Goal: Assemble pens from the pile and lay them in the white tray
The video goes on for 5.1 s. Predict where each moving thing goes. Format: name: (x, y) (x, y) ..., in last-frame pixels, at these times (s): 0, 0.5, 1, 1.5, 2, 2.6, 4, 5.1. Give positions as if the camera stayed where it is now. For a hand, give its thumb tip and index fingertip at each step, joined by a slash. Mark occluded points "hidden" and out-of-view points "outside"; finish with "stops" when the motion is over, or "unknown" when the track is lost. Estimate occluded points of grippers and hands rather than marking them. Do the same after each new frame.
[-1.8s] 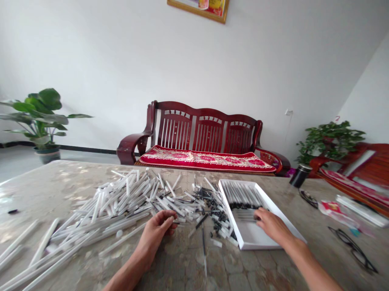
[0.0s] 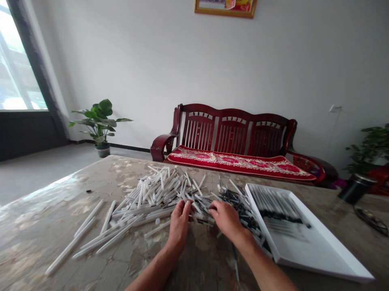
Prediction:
translucent pen with black tip: hidden (191, 208) (199, 209) (206, 210) (205, 211) (200, 209) stops
left hand: (192, 200)/(193, 207) (194, 207)/(196, 203) (199, 214)/(202, 208) (202, 216)/(206, 211) (204, 217)/(207, 209) (197, 205)/(197, 208) (198, 207)/(198, 208) (200, 207)/(199, 209)
right hand: (209, 212)/(209, 214) (216, 211)/(213, 213) (219, 199)/(220, 200) (213, 202)/(211, 204) (209, 207)/(209, 207) (213, 214)/(211, 207) (215, 211)/(211, 210) (214, 213)/(211, 214)

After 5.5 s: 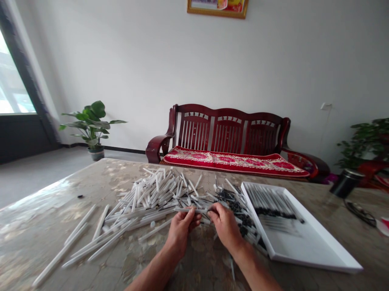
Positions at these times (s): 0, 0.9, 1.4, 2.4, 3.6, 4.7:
left hand: (197, 207)/(195, 210) (198, 210)/(197, 212) (199, 210)/(198, 214) (205, 214)/(203, 212) (191, 206)/(189, 208) (193, 205)/(191, 209)
right hand: (210, 212)/(208, 214) (208, 210)/(208, 218) (211, 207)/(211, 222) (214, 205)/(216, 222) (223, 220)/(217, 217) (218, 212)/(211, 209)

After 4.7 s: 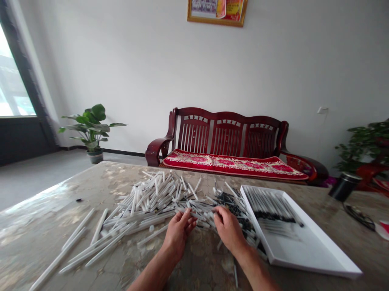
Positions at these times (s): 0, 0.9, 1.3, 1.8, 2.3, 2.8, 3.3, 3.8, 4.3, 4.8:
translucent pen with black tip: (191, 213) (197, 216) (195, 214) (195, 213) (198, 215) (199, 217) (228, 212) (283, 228) (274, 227) hidden
left hand: (192, 209)/(190, 212) (194, 212)/(194, 212) (189, 210)/(189, 209) (191, 207)/(189, 210) (194, 210)/(193, 212) (195, 211)/(194, 210) (190, 207)/(196, 211) (198, 213)/(198, 216) (198, 212)/(197, 216) (202, 217)/(203, 223)
right hand: (217, 215)/(210, 212) (209, 223)/(201, 219) (211, 220)/(205, 216) (210, 221)/(203, 216) (205, 220)/(204, 220) (204, 223)/(200, 224) (231, 215)/(225, 213) (309, 240)/(299, 239) (294, 240)/(287, 240) (229, 217)/(223, 217)

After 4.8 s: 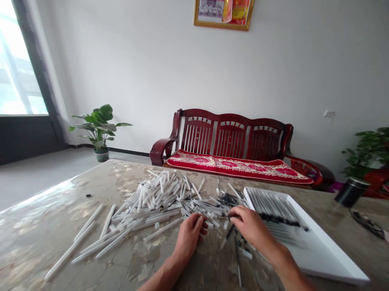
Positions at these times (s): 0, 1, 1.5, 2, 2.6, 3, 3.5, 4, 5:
translucent pen with black tip: hidden (196, 213) (196, 214) (199, 212) (201, 211) (204, 227) (197, 223) (186, 210) (194, 210)
left hand: (206, 216)/(207, 222) (191, 204)/(193, 205) (187, 202)/(186, 206) (195, 206)/(197, 208) (198, 208)/(198, 209) (210, 219)/(208, 214) (203, 212)/(203, 214) (183, 205)/(184, 204) (190, 205)/(187, 208)
right hand: (233, 218)/(227, 217) (201, 217)/(201, 226) (204, 220)/(199, 222) (204, 215)/(199, 218) (207, 216)/(205, 216) (212, 212)/(210, 208) (209, 214)/(207, 204) (203, 244)/(199, 240) (213, 218)/(208, 216)

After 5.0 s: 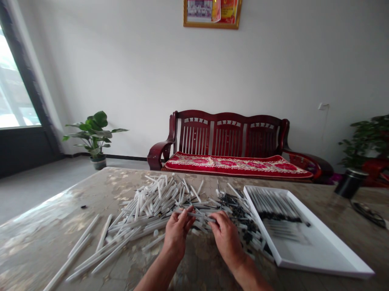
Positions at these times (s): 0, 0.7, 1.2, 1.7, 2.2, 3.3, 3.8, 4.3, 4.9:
translucent pen with black tip: (193, 214) (196, 217) (197, 216) (229, 209) (276, 217) hidden hidden hidden hidden
left hand: (189, 209)/(186, 213) (194, 212)/(189, 214) (195, 212)/(189, 214) (203, 218)/(196, 214) (201, 218)/(196, 216) (189, 216)/(186, 213) (189, 216)/(187, 213) (191, 215)/(189, 213) (188, 208)/(188, 211)
right hand: (213, 221)/(208, 218) (210, 222)/(207, 221) (207, 219)/(202, 219) (233, 210)/(228, 209) (292, 220)/(289, 222) (210, 206)/(207, 206) (209, 211)/(205, 207) (207, 213)/(205, 209) (209, 206)/(204, 214)

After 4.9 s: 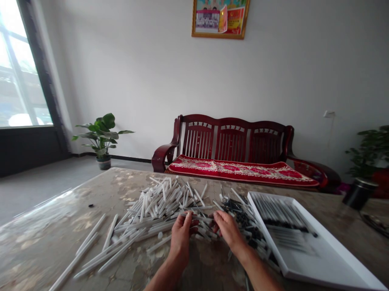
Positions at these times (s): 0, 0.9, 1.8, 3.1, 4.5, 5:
translucent pen barrel: (196, 217) (181, 209) (192, 214) (180, 212) (190, 215) (190, 217)
left hand: (193, 211)/(192, 214) (183, 209)/(180, 208) (193, 218)/(193, 206) (183, 211)/(184, 211) (196, 216)/(194, 214) (197, 218)/(196, 216)
right hand: (213, 210)/(208, 218) (210, 209)/(209, 208) (223, 204)/(220, 204) (220, 221)/(216, 222) (238, 219)/(237, 220) (250, 233)/(245, 233)

